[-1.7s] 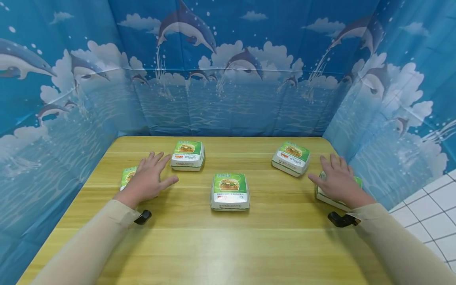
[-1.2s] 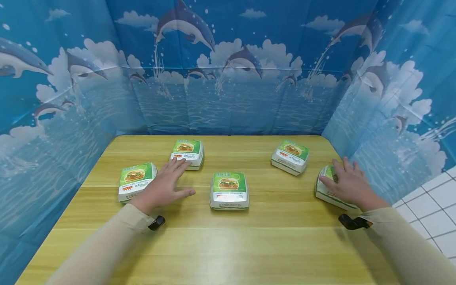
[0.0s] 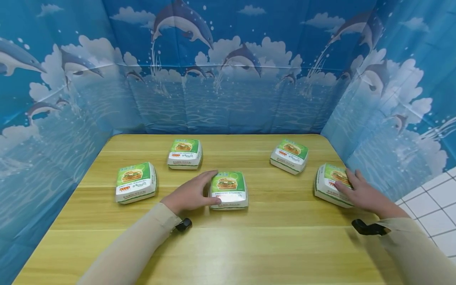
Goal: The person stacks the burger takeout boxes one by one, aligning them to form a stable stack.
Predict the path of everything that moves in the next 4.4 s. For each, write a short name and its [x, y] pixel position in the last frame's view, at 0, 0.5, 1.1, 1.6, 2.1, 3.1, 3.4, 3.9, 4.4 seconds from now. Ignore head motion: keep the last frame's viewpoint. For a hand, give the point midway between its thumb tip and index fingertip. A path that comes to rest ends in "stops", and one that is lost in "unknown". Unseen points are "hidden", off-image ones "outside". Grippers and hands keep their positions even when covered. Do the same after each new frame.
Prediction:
green and white burger box: [334, 185] [329, 180] [329, 179] [327, 177] [327, 177] [328, 179] [322, 174] [289, 169] [252, 173]
right hand: [349, 175] [349, 181] [352, 180] [352, 178] [346, 175] [347, 175] [341, 171] [307, 166] [268, 170]

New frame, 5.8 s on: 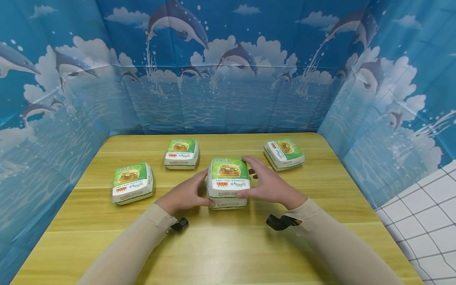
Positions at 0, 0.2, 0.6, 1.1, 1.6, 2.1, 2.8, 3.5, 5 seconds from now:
left hand: [222, 184] [222, 184] [220, 183] [220, 183] [219, 183] [216, 184] [202, 180] [186, 172] [136, 174]

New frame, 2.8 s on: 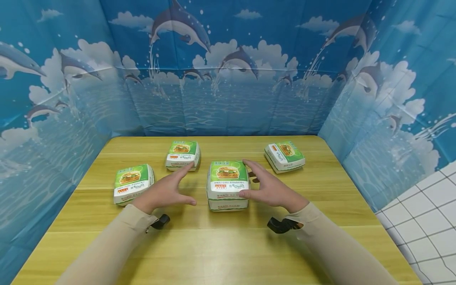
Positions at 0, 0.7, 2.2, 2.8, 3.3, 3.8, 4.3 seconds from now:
left hand: [203, 181] [187, 173] [138, 175] [135, 178] stops

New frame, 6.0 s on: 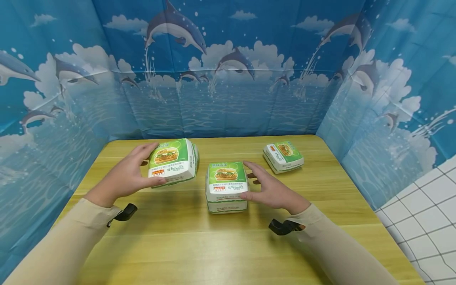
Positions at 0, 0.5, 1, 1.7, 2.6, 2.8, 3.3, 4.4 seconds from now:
green and white burger box: [227, 181] [227, 182] [228, 184] [228, 191] stops
green and white burger box: [171, 162] [195, 159] [211, 160] [225, 164] [229, 169] stops
left hand: [170, 159] [193, 155] [211, 156] [226, 159] [230, 164] stops

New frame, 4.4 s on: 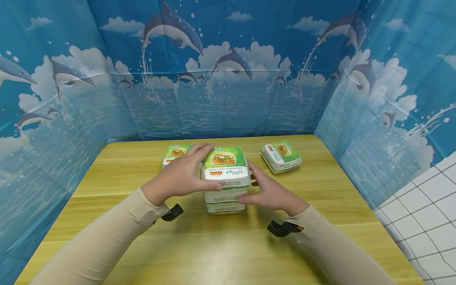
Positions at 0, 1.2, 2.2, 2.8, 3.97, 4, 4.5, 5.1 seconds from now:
green and white burger box: [281, 157] [281, 157] [281, 157] [280, 157] [280, 157] [280, 157] [282, 149] [279, 128]
right hand: [245, 178] [251, 174] [287, 148] [296, 155] [294, 156] [294, 156] [297, 148] [299, 129]

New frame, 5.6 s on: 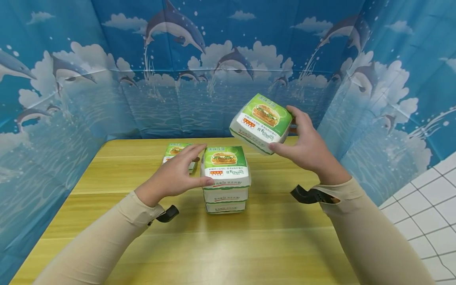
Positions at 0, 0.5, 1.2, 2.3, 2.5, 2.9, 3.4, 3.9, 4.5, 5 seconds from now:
green and white burger box: [226, 167] [226, 169] [226, 176] [227, 180] stops
green and white burger box: [261, 123] [243, 131] [231, 140] [228, 149] [229, 148] [227, 150] [226, 150] [226, 150] [227, 150] hidden
right hand: [285, 124] [270, 127] [257, 133] [252, 138] stops

